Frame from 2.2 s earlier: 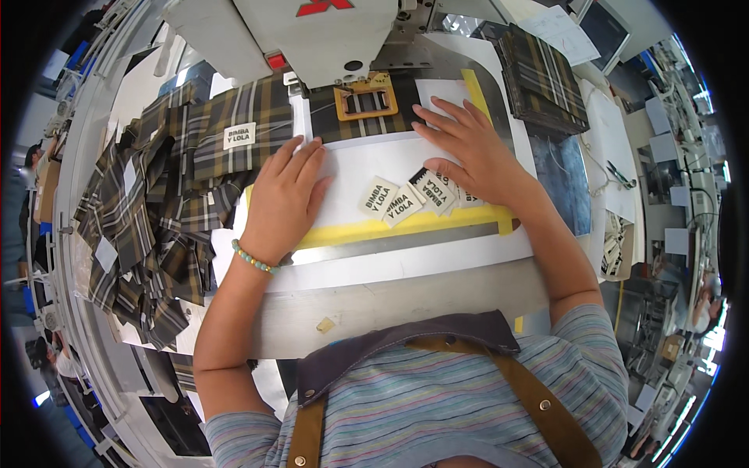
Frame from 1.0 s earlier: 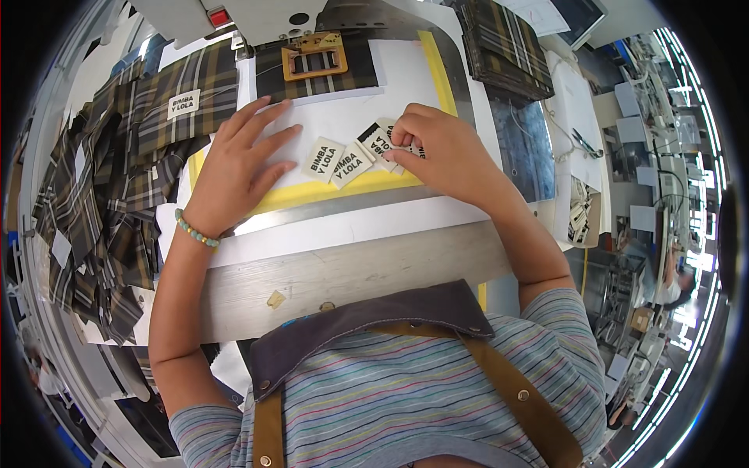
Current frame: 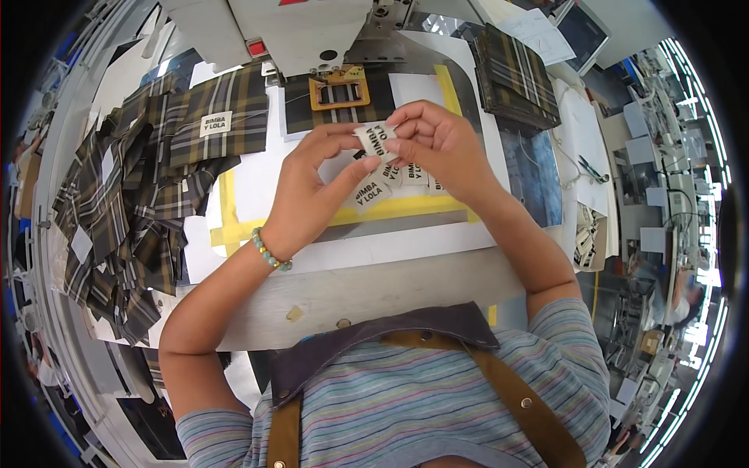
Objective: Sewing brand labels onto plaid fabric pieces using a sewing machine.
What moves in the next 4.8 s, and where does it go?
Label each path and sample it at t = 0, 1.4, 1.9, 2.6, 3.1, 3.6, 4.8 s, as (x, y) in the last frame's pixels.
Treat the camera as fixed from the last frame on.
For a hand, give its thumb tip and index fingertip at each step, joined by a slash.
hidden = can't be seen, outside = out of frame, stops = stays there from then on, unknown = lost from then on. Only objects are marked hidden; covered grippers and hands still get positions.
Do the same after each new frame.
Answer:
white Bimba y Lola label: (377, 139) (344, 89) (340, 92) (340, 92) (327, 91) (324, 97) (332, 95)
left hand: (367, 161)/(360, 152) (319, 128)/(323, 117) (328, 139)/(337, 106) (322, 137)/(331, 100) (321, 137)/(331, 104) (307, 127)/(314, 107) (303, 137)/(308, 111)
right hand: (389, 145)/(383, 125) (354, 77)/(354, 77) (353, 84)/(352, 81) (374, 105)/(357, 97) (357, 109)/(339, 101) (354, 116)/(331, 106) (358, 109)/(336, 104)

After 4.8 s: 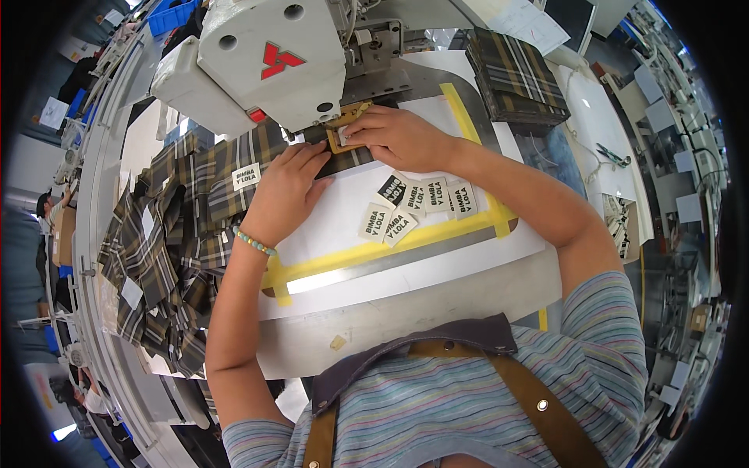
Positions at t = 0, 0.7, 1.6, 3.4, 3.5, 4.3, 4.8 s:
white Bimba y Lola label: (344, 136) hidden (319, 153) (322, 130) (324, 139) (324, 139) (314, 173)
plaid fabric piece: (349, 154) (349, 154) (349, 154) (349, 154) (349, 154) (340, 149) (318, 173)
left hand: (325, 180)/(325, 155) (298, 182)/(297, 148) (323, 175)/(332, 148) (310, 158)/(320, 135) (296, 162)/(299, 138) (316, 160)/(308, 147) (293, 174)/(286, 170)
right hand: (372, 145)/(350, 144) (366, 131)/(349, 129) (432, 119)/(416, 107) (430, 122)/(420, 115) (421, 129)/(407, 116) (410, 166)/(396, 138) (398, 170)/(385, 168)

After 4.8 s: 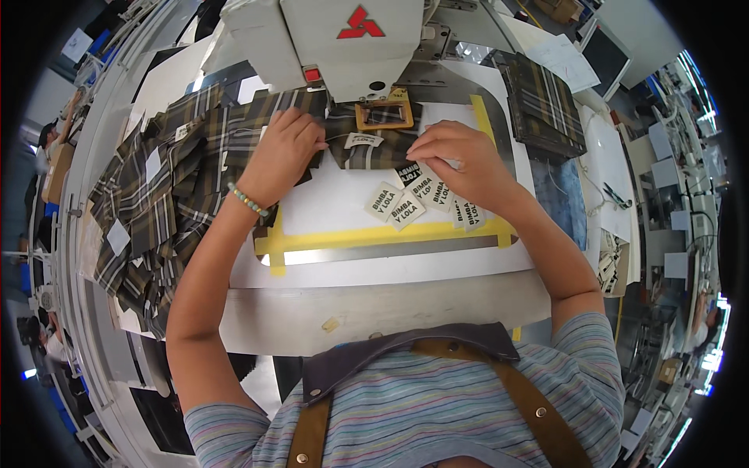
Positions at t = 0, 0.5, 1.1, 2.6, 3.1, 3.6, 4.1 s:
white Bimba y Lola label: (363, 140) (270, 139) hidden (254, 150) stops
plaid fabric piece: (370, 139) (276, 131) (259, 135) stops
white backing sheet: hidden hidden hidden (380, 149) (404, 144) (392, 120) (387, 117)
left hand: (319, 145)/(313, 139) (245, 146)/(245, 128) (298, 170)/(292, 128) (374, 178)/(382, 129) (369, 172)/(376, 143) (383, 188)/(394, 149) (387, 188)/(395, 146)
right hand: (426, 163)/(414, 158) (450, 163)/(442, 155) (405, 217)/(399, 211) (393, 153)/(387, 142) (430, 135)/(430, 134) (418, 110)/(414, 110) (413, 106)/(411, 107)

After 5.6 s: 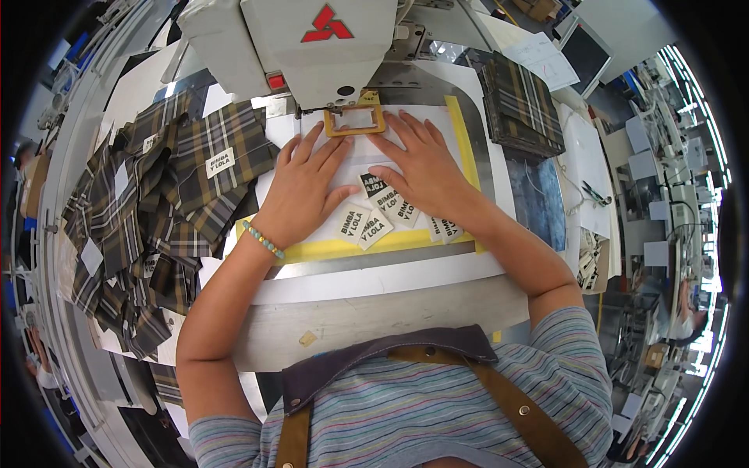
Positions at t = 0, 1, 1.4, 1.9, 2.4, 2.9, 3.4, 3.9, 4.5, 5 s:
plaid fabric piece: (522, 103) (519, 100) (521, 99) (478, 110) (437, 125) (373, 125) (357, 132) (360, 140) stops
left hand: (354, 190)/(350, 139) (353, 190)/(355, 142) (379, 238)/(399, 205) (378, 196)/(400, 172) (387, 168)/(393, 158) (323, 172)/(334, 156) (313, 196)/(318, 161) (301, 192)/(310, 159) (304, 194)/(312, 163) (296, 191)/(308, 162)
right hand: (375, 172)/(373, 136) (507, 119)/(507, 107) (520, 118)/(518, 114) (445, 142)/(440, 131) (433, 172)/(430, 160) (419, 155)/(412, 145) (406, 179)/(403, 142) (415, 168)/(412, 133) (409, 182)/(405, 149) (425, 168)/(421, 140)

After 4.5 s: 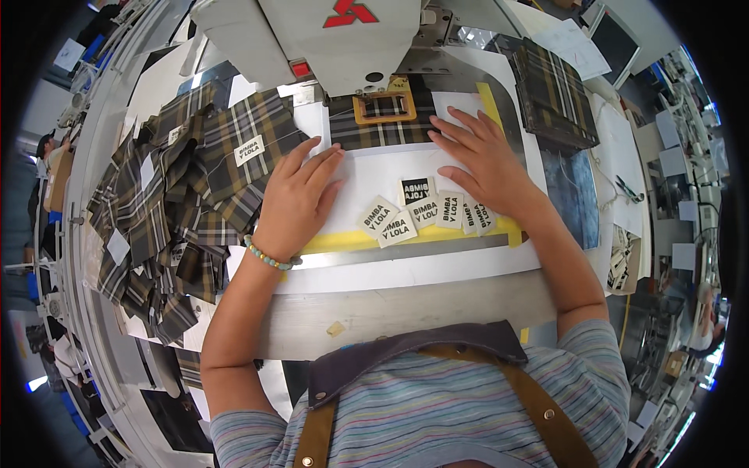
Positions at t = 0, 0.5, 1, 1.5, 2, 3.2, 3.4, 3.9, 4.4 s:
white Bimba y Lola label: (482, 215) (482, 215) (481, 219) (439, 181) (414, 187) (386, 111) (387, 111) (386, 110) (372, 112)
left hand: (334, 182)/(342, 151) (326, 178)/(337, 149) (328, 181)/(337, 156) (418, 202)/(420, 179) (406, 195)/(407, 177) (375, 159)/(375, 119) (377, 160)/(375, 117) (382, 156)/(379, 118) (357, 142)/(357, 117)
right hand: (442, 171)/(437, 137) (458, 157)/(454, 128) (481, 208)/(480, 198) (451, 170)/(443, 161) (431, 178)/(430, 173) (392, 101)/(391, 100) (394, 99)/(393, 95) (413, 129)/(404, 122) (398, 129)/(379, 118)

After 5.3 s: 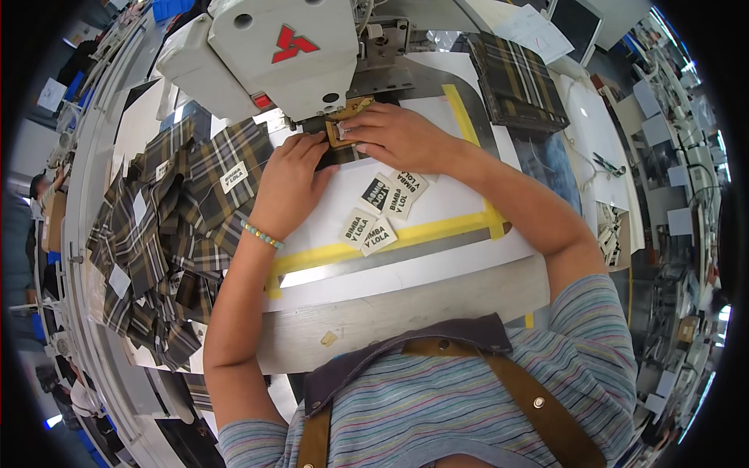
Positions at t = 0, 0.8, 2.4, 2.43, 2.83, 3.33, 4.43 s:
plaid fabric piece: (343, 151) (343, 151) (343, 151) (343, 151) (343, 151) (343, 151) (357, 135)
white Bimba y Lola label: (344, 130) hidden (337, 130) (337, 130) (336, 131) (331, 118) (348, 124)
left hand: (331, 169)/(325, 144) (324, 165)/(322, 136) (324, 164)/(333, 137) (323, 164)/(333, 137) (319, 165)/(331, 139) (319, 147)/(329, 124) (315, 156)/(306, 134)
right hand: (362, 151)/(347, 138) (357, 135)/(346, 124) (398, 124)/(389, 102) (398, 124)/(390, 102) (400, 121)/(394, 101) (404, 122)/(397, 103) (396, 163)/(388, 130)

